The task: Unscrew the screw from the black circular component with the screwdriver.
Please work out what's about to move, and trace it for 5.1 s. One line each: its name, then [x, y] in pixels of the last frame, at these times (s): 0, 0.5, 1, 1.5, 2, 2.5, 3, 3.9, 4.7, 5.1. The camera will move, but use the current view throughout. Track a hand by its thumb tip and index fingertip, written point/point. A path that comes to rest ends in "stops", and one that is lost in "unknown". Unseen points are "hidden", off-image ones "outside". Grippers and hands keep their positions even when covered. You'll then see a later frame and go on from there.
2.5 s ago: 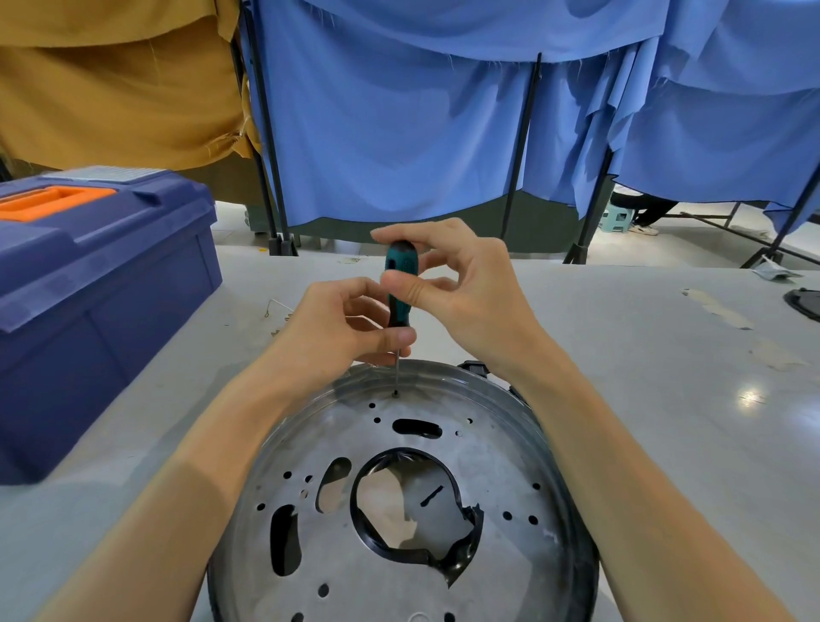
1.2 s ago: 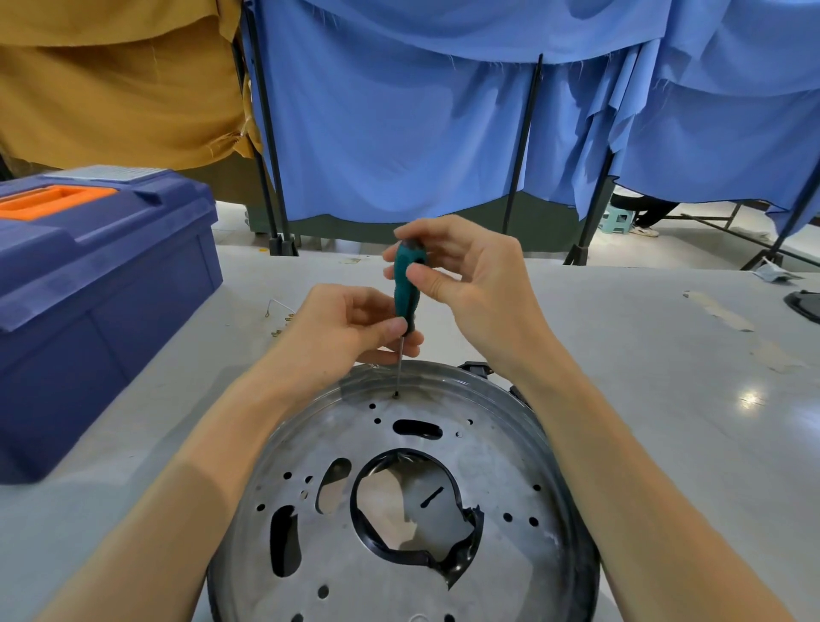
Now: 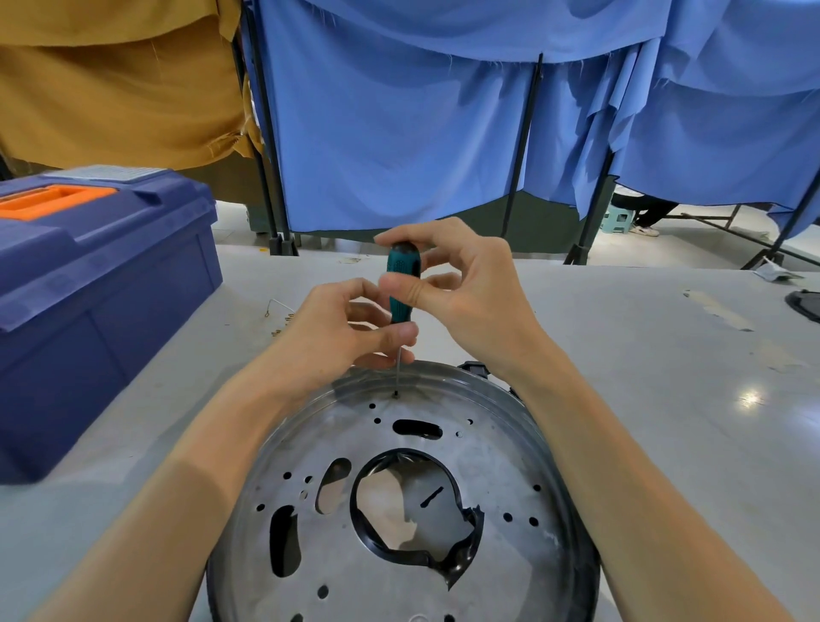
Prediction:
teal-handled screwdriver: [401, 300] [405, 301] [403, 301] [397, 301] [406, 303] [409, 299] [404, 302] [451, 346] [445, 350] [444, 351]
left hand: [416, 329]/[408, 307] [399, 328]/[413, 314] [413, 332]/[410, 312] [399, 329]/[415, 318] [415, 330]/[407, 318] [408, 330]/[422, 314] [411, 329]/[408, 323] [389, 380]/[390, 378] [397, 388]/[400, 382] [395, 376]/[400, 377]
right hand: [383, 275]/[379, 238] [408, 266]/[400, 230] [386, 268]/[383, 241] [410, 267]/[392, 236] [383, 273]/[387, 244] [409, 272]/[396, 232] [393, 271]/[389, 243] [428, 398]/[427, 389] [454, 364]/[425, 381] [458, 362]/[427, 382]

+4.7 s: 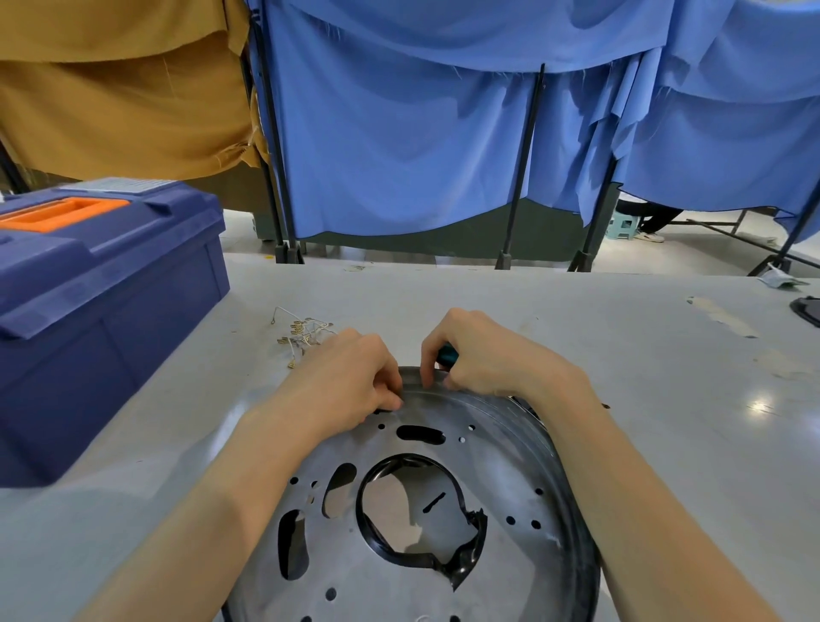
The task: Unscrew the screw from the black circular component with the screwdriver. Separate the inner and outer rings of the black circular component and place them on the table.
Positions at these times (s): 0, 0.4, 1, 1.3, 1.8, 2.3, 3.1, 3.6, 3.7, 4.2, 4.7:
teal-handled screwdriver: [447, 357] [446, 357] [444, 358] [445, 358] [452, 344] [526, 338] [554, 361] [573, 376] [549, 385] [497, 353] [596, 381]
round perforated metal inner plate: [409, 517] [409, 517] [409, 517] [409, 517] [409, 517] [409, 517] [409, 517] [409, 517] [410, 514] [442, 494] [445, 366]
long silver screw: hidden hidden hidden hidden [410, 360] [492, 343] [572, 384] hidden hidden hidden hidden
left hand: [400, 394]/[403, 388] [398, 382]/[402, 384] [399, 382]/[399, 377] [395, 380]/[392, 375] [388, 347]/[388, 342] [400, 363]/[395, 336] [378, 373]/[391, 360] [374, 390]/[376, 381] [362, 394]/[355, 391] [384, 365]/[367, 358] [351, 279]/[346, 295]
right hand: [456, 370]/[428, 387] [460, 368]/[429, 388] [457, 368]/[428, 389] [461, 369]/[430, 389] [412, 379]/[423, 376] [494, 354]/[509, 371] [591, 381]/[595, 381] [494, 337]/[522, 373] [460, 375]/[495, 394] [461, 376]/[489, 386] [515, 316]/[526, 331]

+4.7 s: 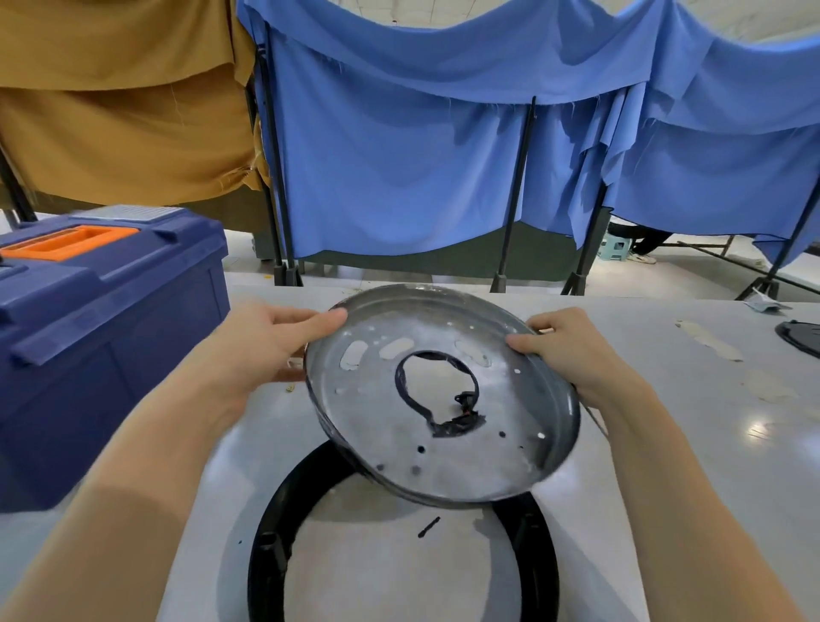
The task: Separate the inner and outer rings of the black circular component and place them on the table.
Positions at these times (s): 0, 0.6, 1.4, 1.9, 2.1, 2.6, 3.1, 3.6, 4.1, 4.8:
teal-handled screwdriver: [586, 405] [534, 389] [531, 391] [529, 393] [484, 396] [482, 395] [498, 378] [537, 423] [419, 422] [550, 388]
round perforated metal inner plate: [439, 392] [415, 345] [405, 355] [398, 358] stops
black plastic outer ring: [404, 564] [404, 564] [404, 564] [404, 564] [404, 564] [406, 539] [410, 524] [351, 493] [329, 494] [326, 501]
small metal clip: hidden hidden hidden hidden hidden [399, 452] [399, 452] [399, 452] [395, 459] [534, 417]
left hand: [350, 308]/[345, 323] [329, 352]/[323, 360] [346, 368]/[336, 366] [346, 353]/[321, 377] [396, 403]/[378, 412] [378, 427]/[376, 429] [392, 394]/[390, 398] [343, 361]/[346, 356] [325, 354]/[334, 343] [324, 371]/[329, 364]
right hand: [507, 341]/[518, 356] [517, 307]/[513, 357] [512, 344]/[501, 353] [451, 367]/[467, 372] [443, 436]/[461, 421] [449, 441]/[455, 420] [460, 421]/[463, 405] [470, 421]/[472, 420] [385, 459]/[395, 452] [543, 419]/[549, 421]

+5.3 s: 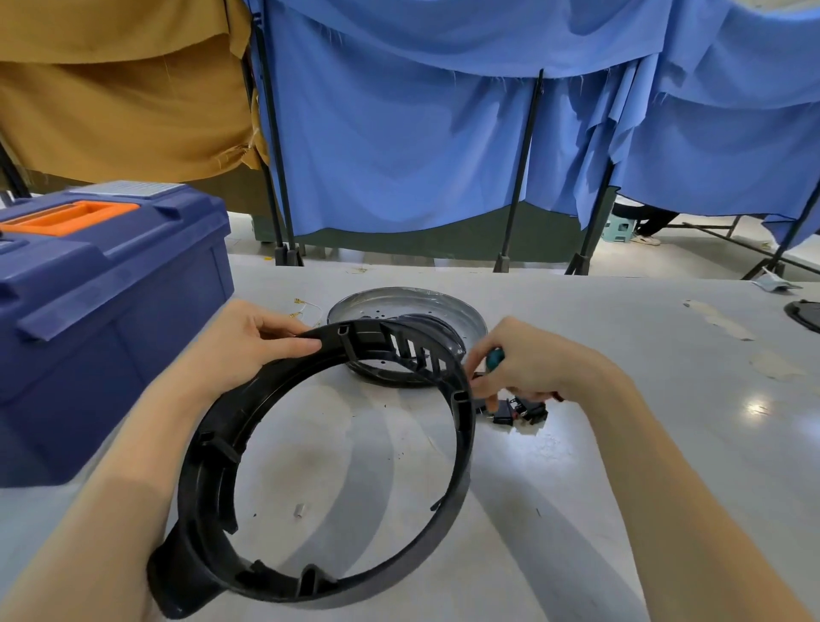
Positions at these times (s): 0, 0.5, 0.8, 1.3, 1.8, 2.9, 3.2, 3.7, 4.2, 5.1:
teal-handled screwdriver: [497, 360] [453, 397] [461, 395] [399, 435] [314, 491] [579, 343] [565, 359] [483, 376] [422, 531] [536, 373]
black plastic outer ring: [325, 462] [302, 393] [338, 339] [349, 324] [352, 334] [356, 334] [357, 335] [361, 342] [373, 350] [378, 355]
small metal clip: [299, 510] [299, 510] [299, 510] [299, 510] [290, 518] [560, 377] [546, 387] [543, 390] stops
small metal clip: hidden hidden hidden hidden hidden hidden hidden outside outside [473, 399]
left hand: [319, 343]/[326, 332] [275, 331]/[270, 317] [265, 338]/[261, 331] [259, 351]/[266, 354] [265, 350]/[273, 359] [272, 345]/[274, 348] [271, 347]/[278, 351] [275, 347]/[284, 357] [272, 352]/[281, 365] [273, 356]/[284, 366]
right hand: [463, 393]/[466, 389] [418, 437]/[418, 434] [428, 433]/[429, 431] [372, 491]/[356, 470] [294, 516]/[300, 510] [568, 369]/[567, 375] [549, 382]/[554, 387] [456, 418]/[454, 416] [402, 620]/[403, 587] [484, 407]/[492, 404]

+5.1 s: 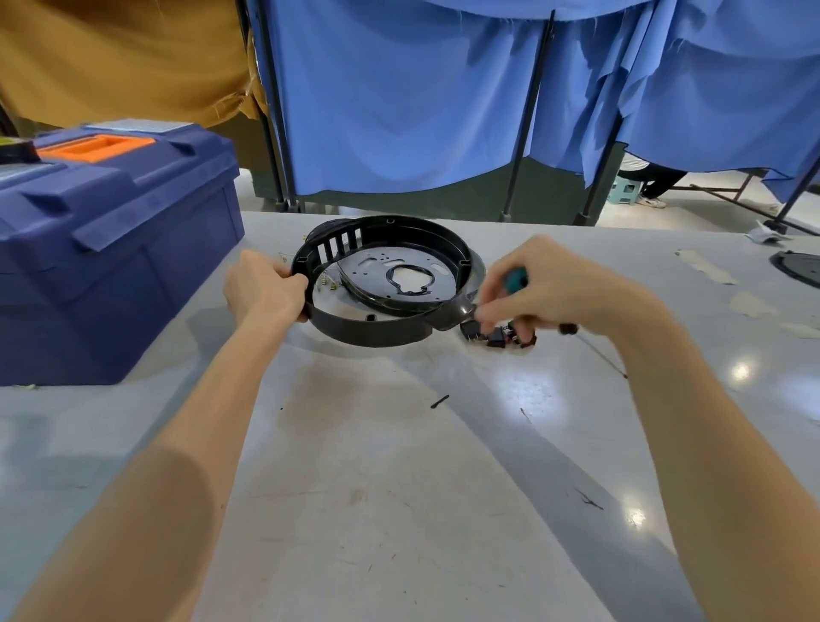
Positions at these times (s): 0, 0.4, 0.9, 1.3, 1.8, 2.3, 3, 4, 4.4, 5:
teal-handled screwdriver: [525, 289] [559, 287] [555, 269] [532, 292] [517, 310] [509, 264] [515, 256] [491, 236] [494, 241] [492, 227]
black plastic outer ring: [386, 281] [391, 287] [396, 279] [419, 260] [425, 228] [416, 238] [415, 234] [382, 301] [373, 271] [364, 277]
small metal clip: [470, 312] [532, 309] [532, 301] stops
left hand: [291, 282]/[301, 291] [299, 287]/[314, 293] [306, 280]/[319, 283] [331, 289]/[337, 284] [367, 317]/[381, 314] [389, 339]/[396, 338] [314, 241]/[357, 281] [388, 183]/[367, 170] [368, 172]/[344, 148] [382, 200]/[357, 175]
right hand: [479, 319]/[486, 317] [540, 307]/[552, 313] [522, 270]/[529, 289] [514, 211]/[487, 226] [464, 252]/[473, 253] [487, 263]/[484, 270] [495, 257]/[497, 266] [465, 233]/[463, 241] [464, 236]/[464, 209] [424, 240]/[462, 175]

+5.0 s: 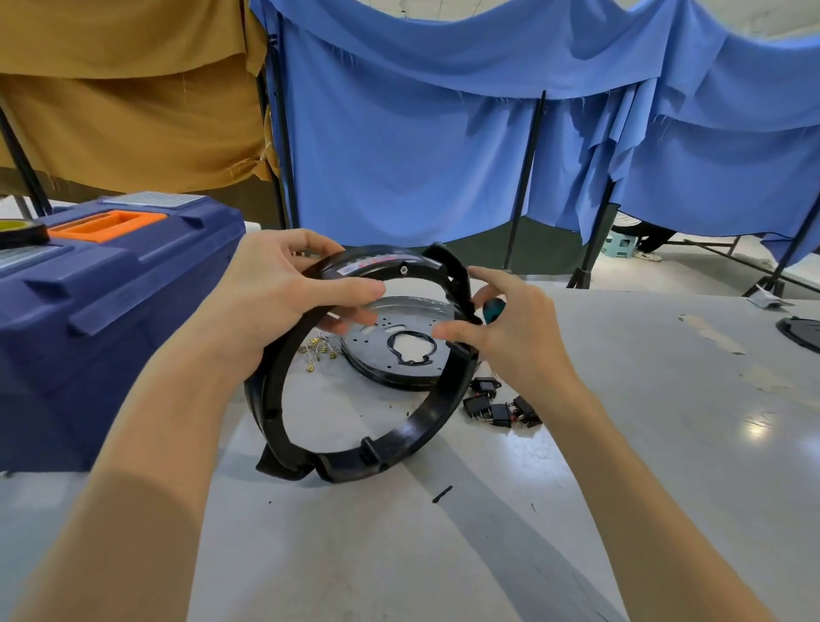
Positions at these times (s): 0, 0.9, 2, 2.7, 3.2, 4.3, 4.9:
teal-handled screwdriver: [495, 310] [553, 278] [507, 300] [500, 397] [491, 413] [454, 339] [459, 333]
black plastic outer ring: [363, 363] [340, 360] [339, 344] [338, 355] [317, 380] [344, 374] [347, 370]
left hand: [383, 294]/[359, 262] [379, 306]/[357, 218] [375, 286]/[357, 220] [415, 334]/[411, 263] [435, 343]/[421, 292] [458, 338]/[436, 286] [452, 330]/[427, 266]
right hand: [426, 324]/[464, 256] [562, 257]/[531, 275] [521, 301]/[491, 290] [442, 343]/[428, 374] [430, 344]/[428, 376] [453, 345]/[452, 368] [459, 341]/[454, 364]

